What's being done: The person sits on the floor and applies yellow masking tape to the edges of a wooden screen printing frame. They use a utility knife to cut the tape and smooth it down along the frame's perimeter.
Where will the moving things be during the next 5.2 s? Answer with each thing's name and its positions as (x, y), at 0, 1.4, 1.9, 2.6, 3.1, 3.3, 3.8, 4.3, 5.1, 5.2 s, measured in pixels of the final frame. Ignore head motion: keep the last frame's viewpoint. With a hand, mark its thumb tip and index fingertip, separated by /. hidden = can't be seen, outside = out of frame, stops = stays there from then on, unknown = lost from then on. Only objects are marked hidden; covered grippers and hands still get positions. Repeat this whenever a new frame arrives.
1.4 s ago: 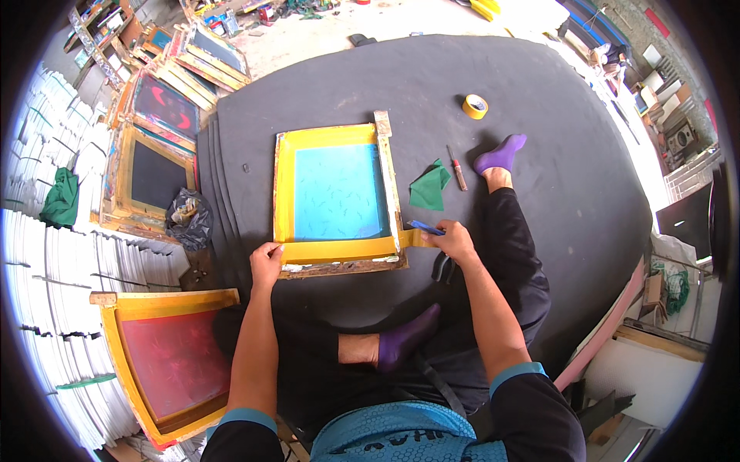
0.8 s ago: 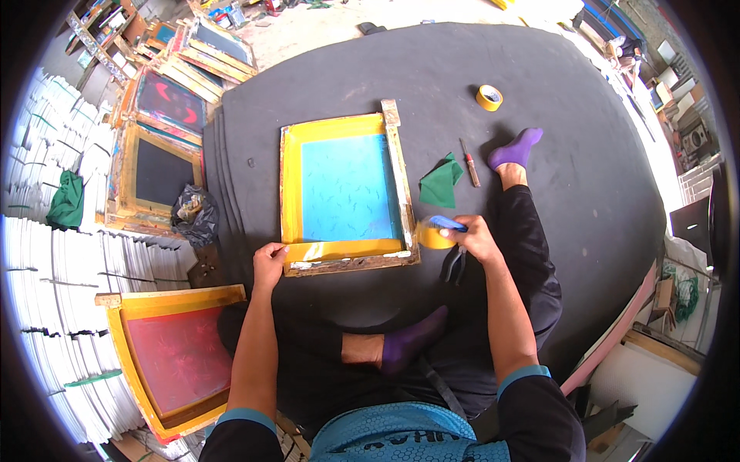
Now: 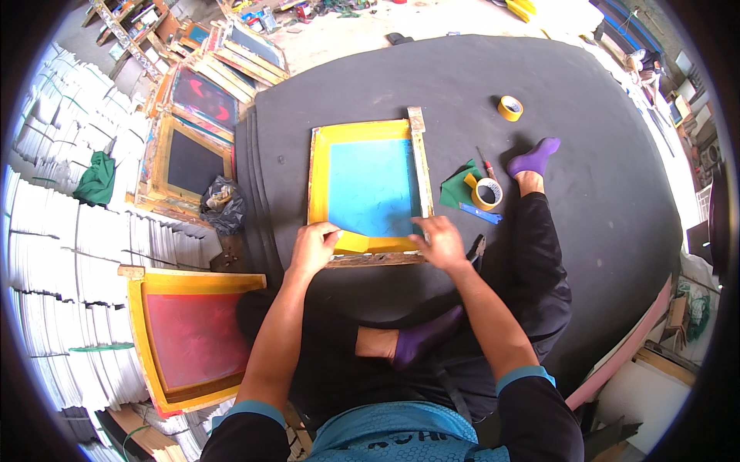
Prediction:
strip of yellow tape: (372, 244) (373, 221) (376, 235) (372, 247) (374, 247) (372, 246) (372, 246) (378, 248) stops
left hand: (339, 233)/(338, 230) (305, 215)/(304, 210) (316, 233)/(310, 220) (314, 246)/(308, 242) (315, 248)/(313, 244) (314, 248)/(313, 244) (317, 248)/(315, 246) (325, 253)/(324, 253) (316, 253)/(319, 255) (317, 253)/(319, 254)
right hand: (415, 238)/(420, 219) (441, 220)/(442, 220) (441, 229)/(444, 228) (438, 244)/(441, 239) (438, 243)/(443, 240) (436, 245)/(439, 243) (436, 245)/(434, 241) (440, 247)/(434, 242) (433, 249)/(432, 248) (432, 248)/(432, 247)

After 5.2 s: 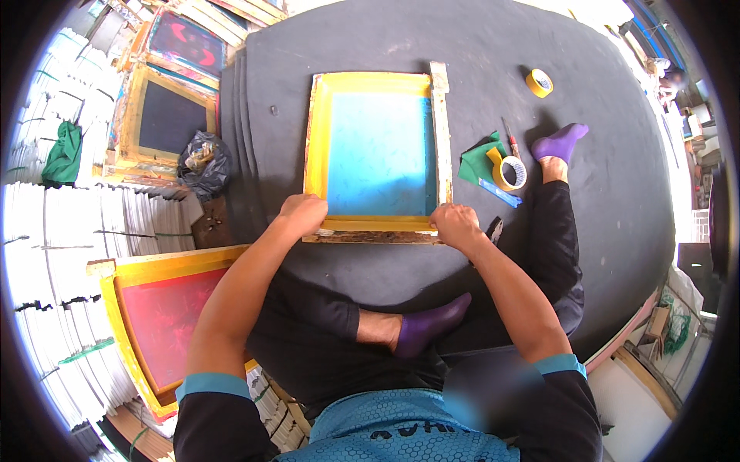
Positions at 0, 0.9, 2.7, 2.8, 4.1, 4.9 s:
left hand: (311, 221)/(313, 222) (312, 220)/(316, 219) (312, 222)/(314, 222) (312, 222)/(314, 221) (330, 256)/(335, 231) (370, 261)/(372, 236)
right hand: (442, 224)/(441, 222) (442, 225)/(439, 223) (441, 226)/(437, 224) (441, 226)/(438, 223) (427, 254)/(427, 223) (401, 253)/(396, 231)

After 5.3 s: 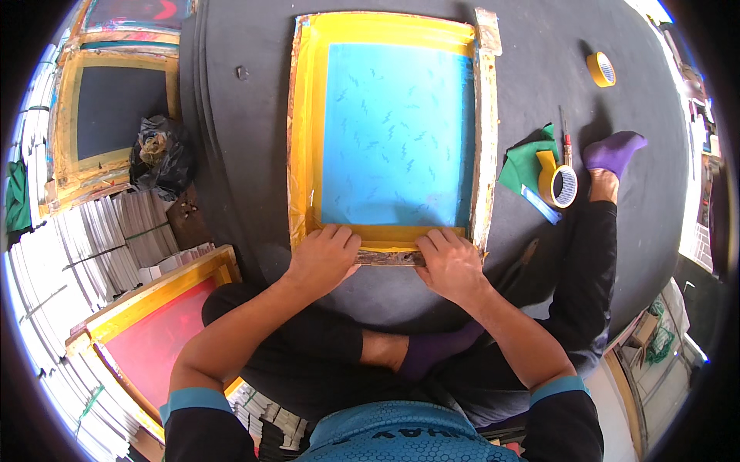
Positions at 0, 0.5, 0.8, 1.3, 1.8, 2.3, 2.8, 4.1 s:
strip of yellow tape: (388, 241) (390, 241) (391, 238) (394, 238) (393, 235) (392, 232) (393, 235) (397, 228)
left hand: (352, 268)/(352, 243) (356, 269)/(356, 243) (376, 266)/(378, 242) (337, 270)/(341, 244) (323, 257)/(327, 239) (311, 249)/(316, 237) (312, 258)/(318, 237) (377, 266)/(355, 225)
right hand: (420, 266)/(424, 250) (422, 264)/(426, 245) (402, 265)/(404, 242) (455, 258)/(456, 250) (459, 261)/(465, 241) (473, 248)/(471, 239) (472, 259)/(471, 240) (447, 260)/(464, 232)

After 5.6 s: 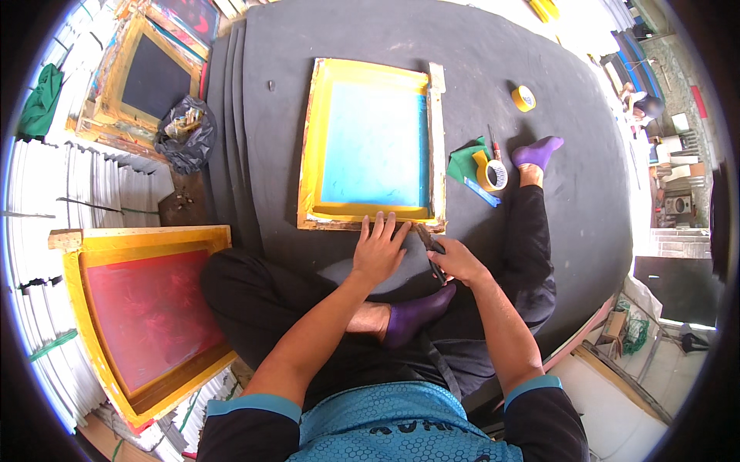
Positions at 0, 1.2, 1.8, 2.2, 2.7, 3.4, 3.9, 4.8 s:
black-handled pliers: (432, 251) (433, 234) (436, 238) (433, 232) (430, 232) (428, 241) (426, 250) (214, 142)
left hand: (402, 251)/(408, 221) (405, 249)/(407, 221) (406, 248)/(408, 221) (407, 249)/(409, 222) (407, 248)/(408, 219) (401, 252)/(407, 224) (399, 248)/(399, 230) (198, 131)/(205, 131)
right hand: (429, 253)/(432, 252) (432, 243)/(441, 238) (432, 243)/(438, 240) (446, 244)/(447, 235) (446, 245)/(445, 244) (430, 253)/(436, 247) (422, 257)/(428, 252) (219, 156)/(235, 158)

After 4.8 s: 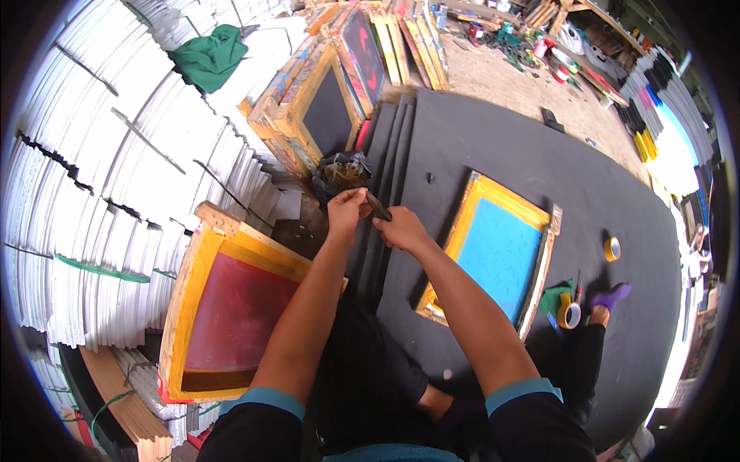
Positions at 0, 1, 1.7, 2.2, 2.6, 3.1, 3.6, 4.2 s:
black-handled pliers: (379, 209) (364, 204) (392, 266) (519, 309) (536, 341) (543, 350) stops
left hand: (361, 188)/(366, 191) (353, 178)/(353, 174) (377, 224)/(372, 218) (447, 285)/(434, 284) (428, 308)/(432, 291) (418, 305)/(427, 294) (419, 311)/(424, 294) (467, 347)/(475, 314)
right hand: (374, 221)/(385, 229) (357, 214)/(364, 217) (383, 264)/(383, 269) (507, 317)/(515, 311) (528, 346)/(541, 342) (512, 342)/(513, 333) (511, 342)/(509, 336) (483, 350)/(500, 328)

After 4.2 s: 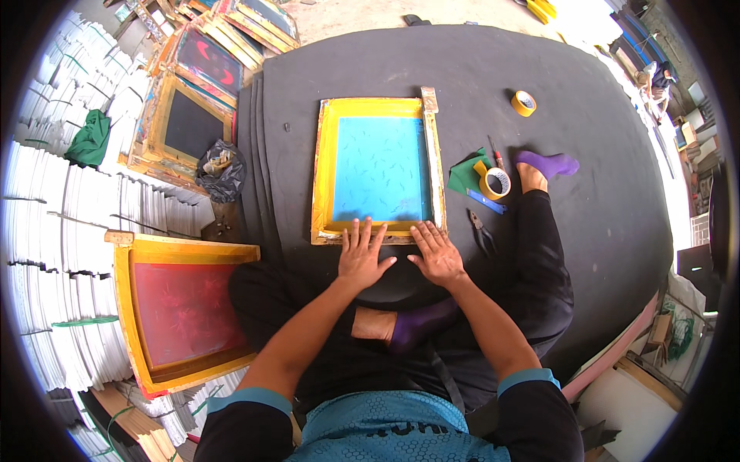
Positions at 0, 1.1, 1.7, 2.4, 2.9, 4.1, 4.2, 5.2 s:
yellow tape roll with loose end: (495, 184) (495, 184) (495, 184) (495, 184) (495, 184) (496, 185) (495, 185) (412, 244)
left hand: (394, 259)/(383, 224) (378, 266)/(360, 226) (389, 268)/(376, 229) (367, 265)/(342, 227) (353, 262)/(320, 232) (413, 240)/(402, 228) (414, 237)/(403, 230) (399, 225)/(393, 226)
right hand: (412, 256)/(416, 226) (399, 262)/(408, 229) (408, 266)/(412, 242) (423, 256)/(430, 234) (429, 256)/(433, 235) (475, 176)/(484, 174) (475, 176)/(482, 174) (403, 233)/(407, 222)

